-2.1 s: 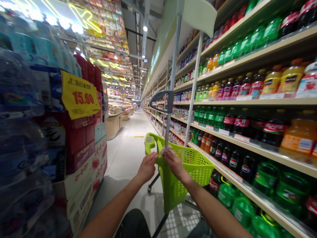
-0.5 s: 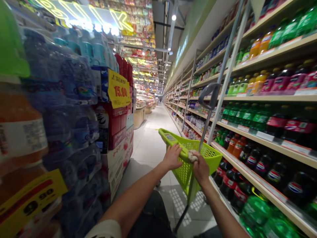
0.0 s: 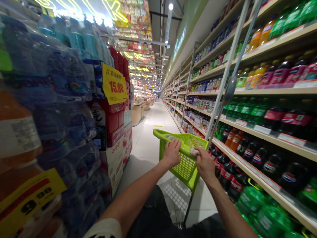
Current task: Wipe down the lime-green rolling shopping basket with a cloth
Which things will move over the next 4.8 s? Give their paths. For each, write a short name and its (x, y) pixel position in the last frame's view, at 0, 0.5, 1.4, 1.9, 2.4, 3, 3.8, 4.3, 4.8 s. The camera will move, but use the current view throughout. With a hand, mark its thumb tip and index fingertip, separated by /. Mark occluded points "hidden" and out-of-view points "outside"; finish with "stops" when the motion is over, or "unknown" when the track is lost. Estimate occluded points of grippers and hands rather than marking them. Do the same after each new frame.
lime-green rolling shopping basket: (184, 156) (178, 154) (177, 152) (177, 153) (183, 155) (184, 155) (187, 156) stops
small whitish cloth: (194, 152) (184, 145) (194, 146) (199, 149) (195, 146) (172, 140) (182, 144) (187, 147) (198, 149)
left hand: (178, 155)/(180, 142) (177, 145)/(179, 138) (191, 149)/(193, 146) (193, 150)/(196, 148) (192, 149)/(196, 145) (169, 142)/(173, 138) (179, 145)/(184, 140) (185, 147)/(189, 143) (196, 152)/(200, 148)
right hand: (198, 155)/(193, 148) (189, 150)/(187, 141) (195, 147)/(196, 139) (202, 147)/(202, 139) (201, 145)/(197, 144) (197, 152)/(197, 145) (201, 153)/(201, 147) stops

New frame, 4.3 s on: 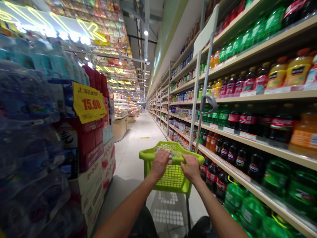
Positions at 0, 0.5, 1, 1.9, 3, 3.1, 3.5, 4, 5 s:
small whitish cloth: (168, 157) (179, 157) (181, 159) (158, 150) (165, 152) (178, 156) (151, 151) (157, 151) (176, 155)
left hand: (166, 158)/(170, 152) (177, 161)/(180, 156) (179, 159)/(183, 156) (161, 151)/(161, 148) (165, 153)/(166, 149) (176, 158)/(179, 152) (150, 152)/(152, 147) (157, 153)/(160, 149) (172, 158)/(176, 152)
right hand: (182, 162)/(181, 154) (182, 163)/(181, 155) (186, 165)/(182, 155) (186, 164)/(183, 155) (187, 165)/(187, 153) stops

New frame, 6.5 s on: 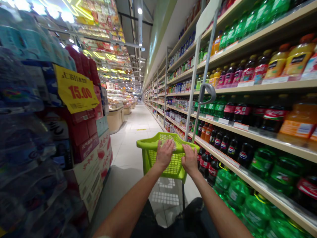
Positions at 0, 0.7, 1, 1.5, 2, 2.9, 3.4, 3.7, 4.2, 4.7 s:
small whitish cloth: (174, 145) (174, 144) (163, 148) (183, 147) (186, 147) (177, 143) (180, 145) (195, 146) (194, 147) (184, 148)
left hand: (171, 149)/(174, 143) (174, 152)/(171, 138) (162, 154)/(162, 141) (166, 154)/(163, 141) (164, 151)/(161, 142) (166, 151)/(164, 142) (157, 149)/(155, 142) (156, 150)/(155, 141) stops
right hand: (185, 157)/(182, 145) (181, 149)/(182, 139) (162, 152)/(163, 143) (186, 147)/(184, 142) (188, 148)/(185, 142) (180, 147)/(177, 140) (182, 148)/(179, 142) (194, 147)/(192, 141) (193, 149)/(190, 142) (184, 152)/(182, 144)

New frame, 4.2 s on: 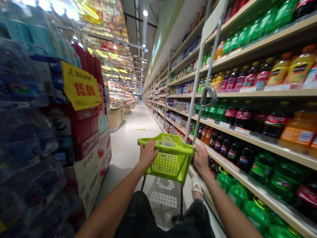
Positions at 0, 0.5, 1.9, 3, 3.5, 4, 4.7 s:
small whitish cloth: (196, 149) (186, 150) (175, 148) (192, 152) (198, 149) (198, 149) (193, 160)
left hand: (157, 149)/(156, 142) (159, 150)/(155, 143) (156, 149)/(153, 144) (174, 164)/(174, 151) (169, 168)/(170, 153) (168, 171)/(170, 156) (168, 172)/(171, 157)
right hand: (195, 151)/(192, 144) (186, 154)/(184, 145) (176, 152)/(172, 144) (195, 156)/(189, 150) (198, 152)/(195, 146) (198, 153)/(195, 147) (197, 169)/(190, 164)

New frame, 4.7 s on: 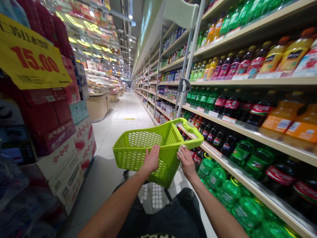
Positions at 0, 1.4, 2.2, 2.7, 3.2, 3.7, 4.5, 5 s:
lime-green rolling shopping basket: (155, 151) (155, 151) (155, 151) (156, 152) (158, 151) (159, 150) (160, 149) (161, 146)
small whitish cloth: (181, 149) (181, 149) (181, 142) (165, 147) (159, 148) (155, 148) (148, 150) (136, 151)
left hand: (156, 162)/(159, 147) (155, 164)/(159, 147) (150, 163)/(153, 147) (147, 163)/(151, 148) (142, 163)/(146, 149) (137, 164)/(140, 149) (125, 165)/(126, 151) (119, 169)/(120, 157)
right hand: (184, 158)/(178, 153) (183, 156)/(177, 152) (182, 150)/(177, 145) (167, 152)/(162, 149) (160, 152)/(156, 150) (155, 152)/(151, 150) (149, 152)/(146, 149) (138, 152)/(135, 149)

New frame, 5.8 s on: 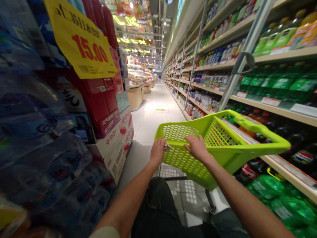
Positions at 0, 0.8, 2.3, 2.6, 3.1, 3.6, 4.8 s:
small whitish cloth: (166, 146) (160, 144) (157, 142) (183, 144) (183, 143) (184, 142) (206, 146)
left hand: (163, 149)/(165, 140) (155, 146)/(159, 139) (156, 146)/(160, 138) (176, 150)/(182, 145) (176, 151)/(184, 146) (180, 150)/(188, 144) (201, 154)/(209, 149)
right hand: (186, 145)/(183, 139) (220, 147)/(219, 148) (216, 150)/(215, 150) (216, 150)/(215, 150) (216, 151)/(215, 150) (219, 150)/(215, 145) (232, 150)/(229, 144)

